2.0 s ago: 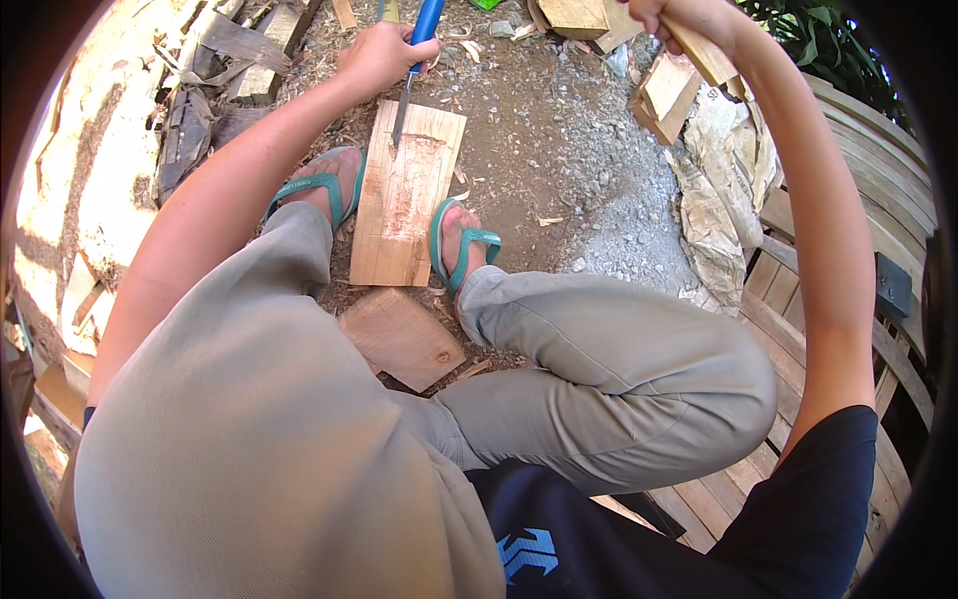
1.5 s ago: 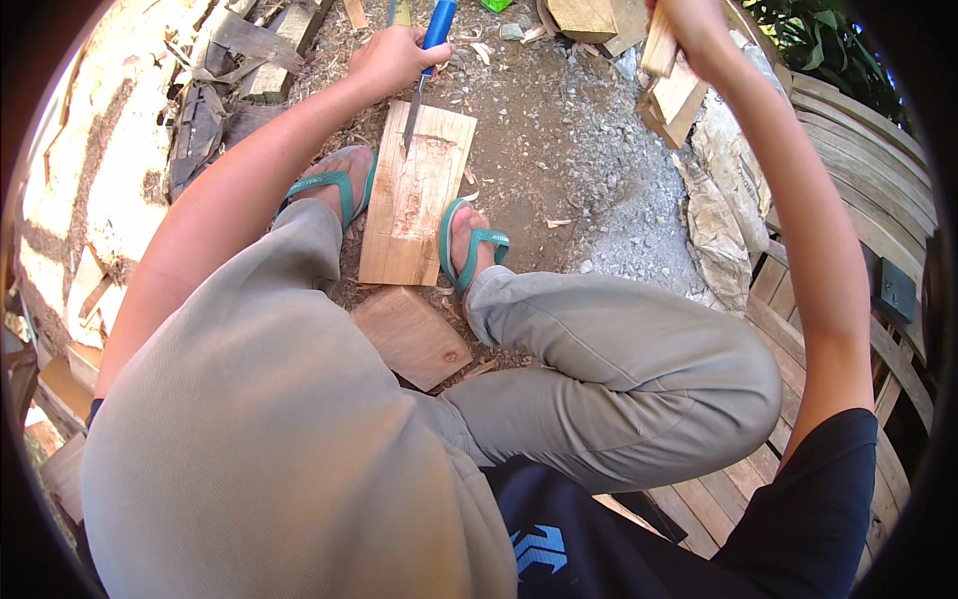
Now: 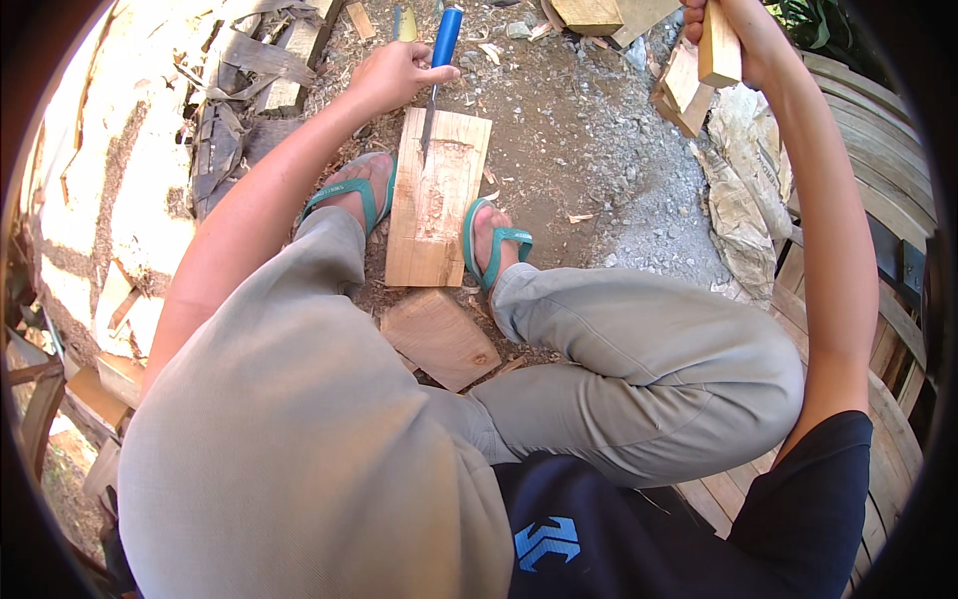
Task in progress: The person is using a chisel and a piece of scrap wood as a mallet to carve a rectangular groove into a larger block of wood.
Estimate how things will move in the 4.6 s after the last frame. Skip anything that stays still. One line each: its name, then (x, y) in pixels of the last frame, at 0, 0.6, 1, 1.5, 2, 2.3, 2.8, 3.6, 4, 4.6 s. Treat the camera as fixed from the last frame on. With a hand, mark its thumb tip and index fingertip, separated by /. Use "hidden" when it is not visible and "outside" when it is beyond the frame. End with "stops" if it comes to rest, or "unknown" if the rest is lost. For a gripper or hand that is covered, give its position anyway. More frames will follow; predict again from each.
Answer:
blue-handled chisel: (436, 84) (422, 81) (443, 96) (444, 116) (456, 62) (452, 79) (453, 100) (435, 101) (415, 92) (423, 115)
long scrap wood stick: (718, 30) (607, 69) (629, 101) (609, 73) (626, 98) (621, 93) (628, 102) (620, 70) (616, 71) (645, 79)
left hand: (458, 78)/(429, 72) (471, 21)/(445, 29) (486, 44)/(461, 53) (483, 60)/(449, 90) outside/(467, 10) (509, 14)/(468, 30) (501, 47)/(471, 56) (467, 64)/(457, 73) (449, 46)/(418, 77) (465, 86)/(436, 120)
right hand: outside/(693, 2) (587, 79)/(591, 83) (605, 74)/(604, 82) (587, 63)/(587, 67) (599, 58)/(599, 57) (601, 55)/(600, 47) (608, 65)/(607, 63) (612, 94)/(604, 24) (607, 98)/(599, 32) (627, 88)/(621, 16)

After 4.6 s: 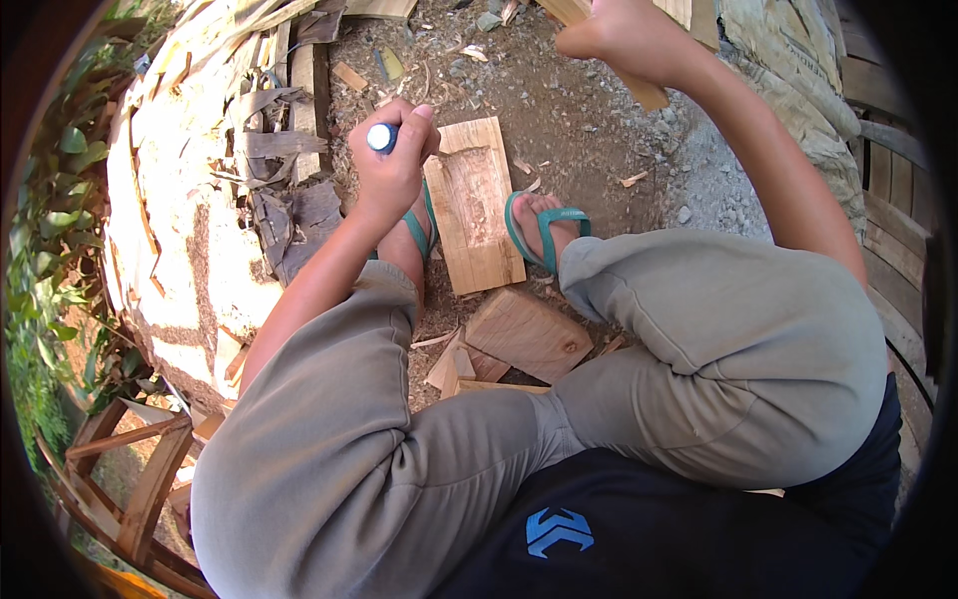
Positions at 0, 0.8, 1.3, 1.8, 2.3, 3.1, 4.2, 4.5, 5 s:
blue-handled chisel: (404, 148) (430, 123) (439, 117) (442, 110) (443, 107) (452, 101) (432, 92) stops
long scrap wood stick: (578, 18) outside (506, 67) outside (512, 98) (546, 38) (566, 0) (540, 43) outside
left hand: (426, 109)/(418, 147) (461, 80)/(459, 104) (463, 66)/(464, 85) (474, 64)/(470, 86) (470, 60)/(472, 64) (493, 47)/(482, 67) (436, 30)/(432, 51) (446, 36)/(441, 72) (440, 34)/(438, 66)
right hand: (559, 38)/outside (689, 146)/(681, 75) (690, 206)/(683, 151) (681, 217)/(703, 164) (628, 238)/(641, 190) (666, 201)/(678, 149) (642, 87)/(642, 56) (634, 106)/(623, 79) outside

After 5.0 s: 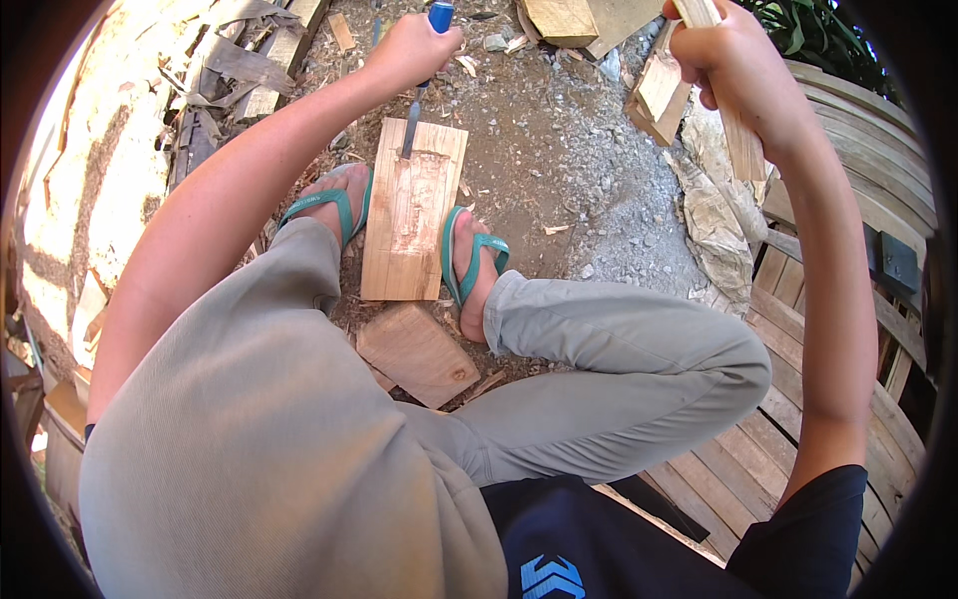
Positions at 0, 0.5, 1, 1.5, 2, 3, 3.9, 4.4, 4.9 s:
blue-handled chisel: (422, 82) (420, 84) (427, 88) (427, 88) (422, 92) (422, 99) (427, 98) (421, 106) (430, 99)
long scrap wood stick: (707, 27) (641, 54) (649, 60) (672, 33) (598, 68) (570, 87) (682, 42) (555, 94) (695, 36)
left hand: (461, 33)/(436, 61) (459, 40)/(439, 62) (463, 46)/(441, 67) (463, 48)/(441, 72) (452, 52)/(431, 71) (453, 62)/(432, 83) (475, 66)/(438, 87) (462, 72)/(429, 92) (464, 76)/(430, 91)
right hand: (673, 71)/(680, 72) (645, 110)/(639, 91) (660, 122)/(645, 103) (654, 79)/(655, 76) (648, 138)/(634, 122) (634, 129)/(620, 114) (636, 56)/(636, 51) (622, 106)/(619, 94) (642, 45)/(647, 45)

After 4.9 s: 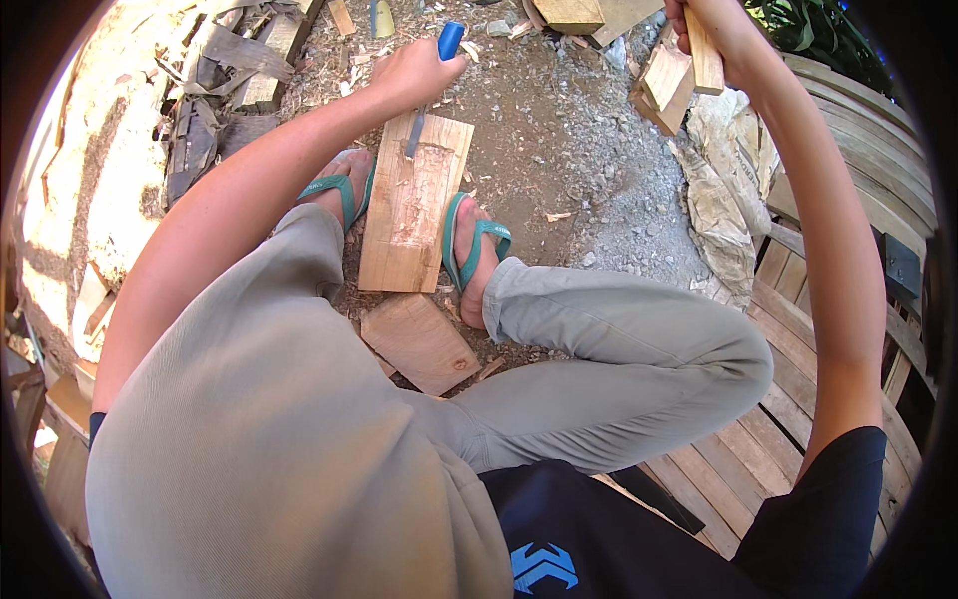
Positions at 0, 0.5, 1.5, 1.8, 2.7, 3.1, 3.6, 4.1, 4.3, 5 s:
blue-handled chisel: (428, 90) (421, 103) (421, 106) (426, 105) (419, 109) (407, 154) (383, 74) (406, 108) (411, 117) (397, 106)
long scrap wood stick: (700, 30) (550, 97) (621, 66) (696, 23) (766, 154) (781, 211) (813, 200) (807, 154) (803, 151) (766, 182)
left hand: (463, 66)/(428, 82) (462, 73)/(426, 84) (461, 80)/(429, 88) (464, 83)/(431, 88) (483, 52)/(460, 63) (447, 127)/(405, 147) outside/(367, 24) (454, 33)/(423, 74) (467, 42)/(429, 79) (437, 29)/(412, 55)
right hand: (646, 38)/(651, 38) (613, 139)/(607, 129) (640, 97)/(635, 92) (658, 43)/(663, 52) (766, 125)/(738, 99) (791, 108)/(767, 92) (827, 93)/(810, 91) (809, 77)/(771, 62) (803, 73)/(760, 55) (776, 59)/(745, 56)

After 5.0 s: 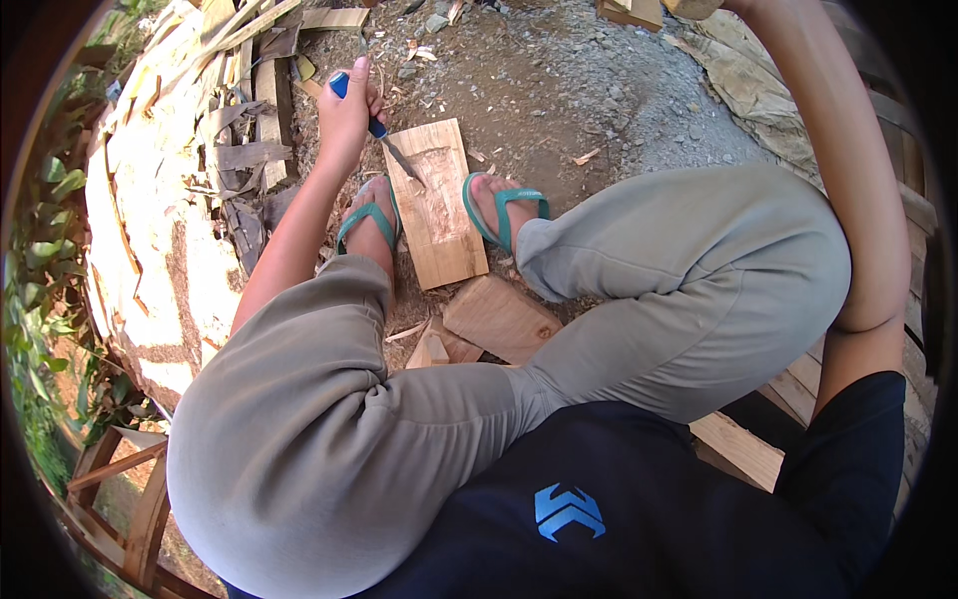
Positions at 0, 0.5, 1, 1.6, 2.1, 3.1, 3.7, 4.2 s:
blue-handled chisel: (376, 129) (373, 127) (376, 136) (387, 131) (393, 132) (403, 142) (395, 137) (407, 139)
long scrap wood stick: (693, 6) (708, 5) outside outside outside outside (555, 101) (577, 53)
left hand: (365, 59)/(364, 87) (370, 70)/(365, 92) (374, 93)/(370, 114) (412, 91)/(409, 108) (423, 94)/(412, 113) (451, 107)/(433, 135) (434, 96)/(432, 120) (444, 104)/(437, 126)
right hand: outside outside outside outside outside outside (591, 306)/(620, 219) (614, 303)/(643, 221)

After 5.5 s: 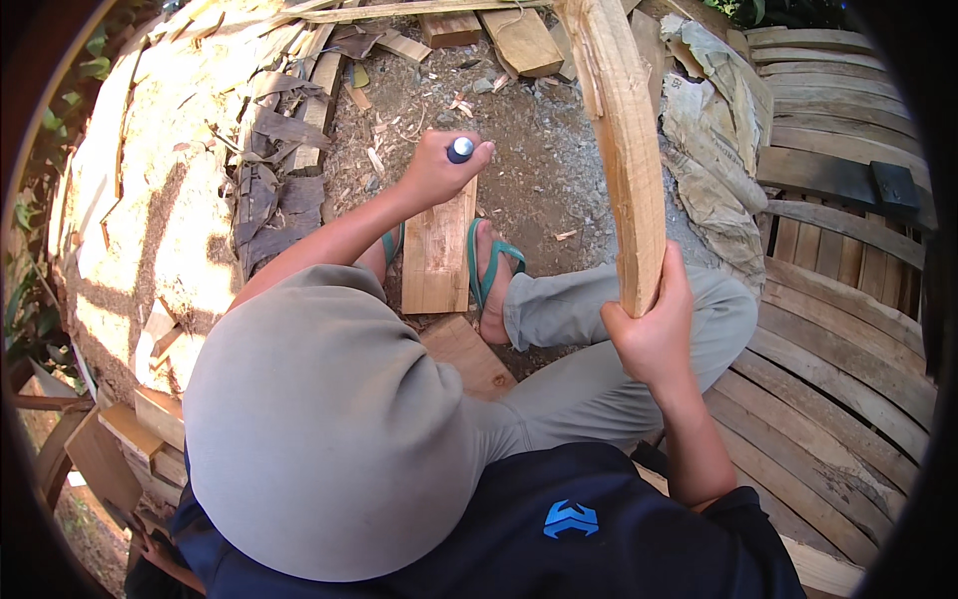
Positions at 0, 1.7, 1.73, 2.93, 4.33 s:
long scrap wood stick: (629, 142) (647, 140) (619, 140) (659, 125) (716, 153)
right hand: (619, 297)/(637, 248) (592, 292)/(620, 250) (583, 294)/(608, 252) (614, 244)/(645, 207) (590, 258)/(617, 221)

